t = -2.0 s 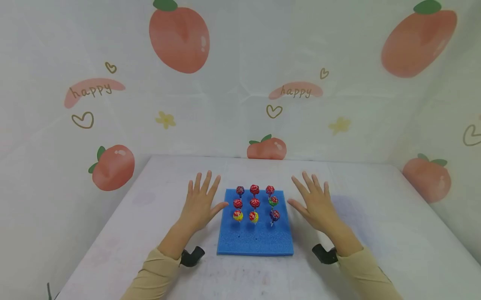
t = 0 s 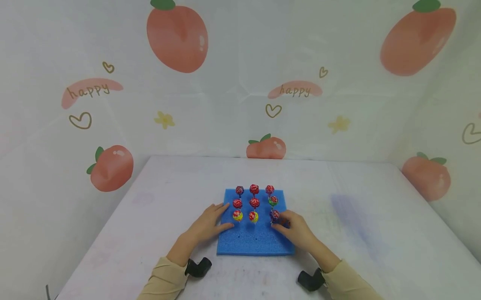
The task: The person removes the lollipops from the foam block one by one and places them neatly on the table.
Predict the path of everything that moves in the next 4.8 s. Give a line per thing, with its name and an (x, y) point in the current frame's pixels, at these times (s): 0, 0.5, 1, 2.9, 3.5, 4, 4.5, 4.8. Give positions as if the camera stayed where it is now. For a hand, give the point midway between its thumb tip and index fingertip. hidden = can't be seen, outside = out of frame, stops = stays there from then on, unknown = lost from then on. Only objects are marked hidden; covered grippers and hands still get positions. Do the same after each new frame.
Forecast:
purple lollipop: (274, 216) (274, 216) (273, 216) (288, 207) (295, 204) (298, 204) (294, 205) (293, 205)
right hand: (272, 227) (272, 226) (270, 224) (283, 216) (291, 215) (296, 217) (293, 220) (292, 222)

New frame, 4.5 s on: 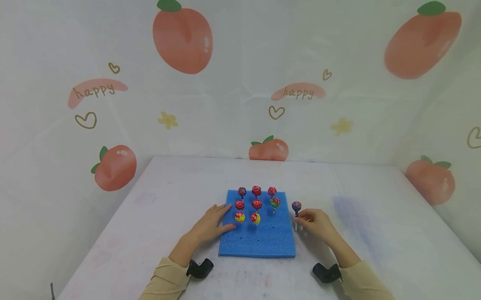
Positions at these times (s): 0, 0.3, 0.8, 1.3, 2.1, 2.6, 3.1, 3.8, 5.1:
right hand: (295, 222) (294, 224) (294, 225) (293, 225) (293, 224) (293, 219) (280, 212) (271, 212) (272, 208)

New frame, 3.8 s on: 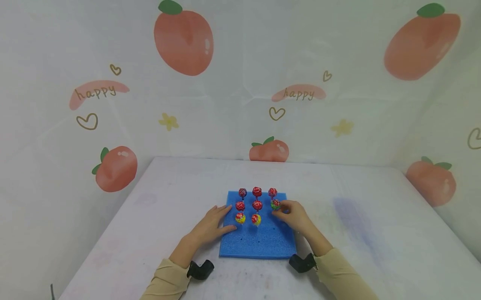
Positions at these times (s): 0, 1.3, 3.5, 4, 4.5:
green lollipop: (275, 205) (276, 201) (300, 201) (304, 203) (307, 204)
right hand: (272, 213) (272, 209) (295, 210) (300, 211) (304, 214)

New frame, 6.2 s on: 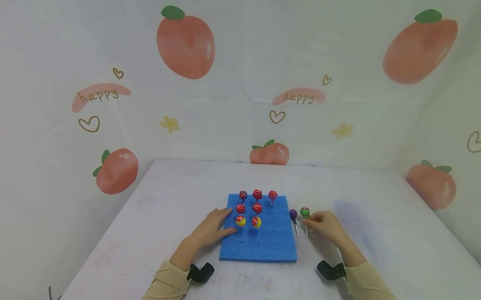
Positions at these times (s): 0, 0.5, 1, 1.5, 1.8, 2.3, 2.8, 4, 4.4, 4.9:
right hand: (304, 225) (303, 226) (302, 227) (302, 227) (301, 227) (301, 227) (302, 226) (289, 212) (277, 206) (271, 203)

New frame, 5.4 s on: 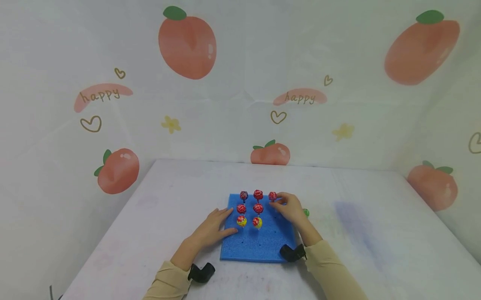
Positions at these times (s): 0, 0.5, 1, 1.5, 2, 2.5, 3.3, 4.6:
pink lollipop: (273, 196) (274, 192) (279, 193) (284, 196) (287, 197) (291, 197) (302, 198) (313, 204)
right hand: (270, 203) (270, 199) (274, 200) (280, 202) (285, 204) (288, 205) (299, 206) (310, 214)

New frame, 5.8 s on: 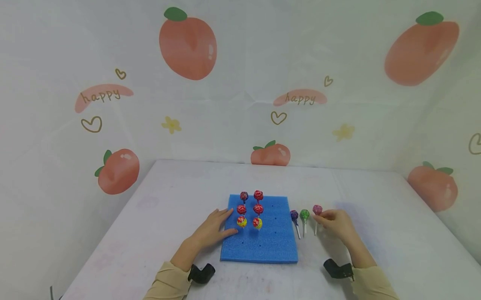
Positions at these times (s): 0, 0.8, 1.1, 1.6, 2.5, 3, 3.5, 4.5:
right hand: (315, 220) (316, 223) (316, 223) (314, 224) (313, 224) (312, 219) (297, 218) (260, 228)

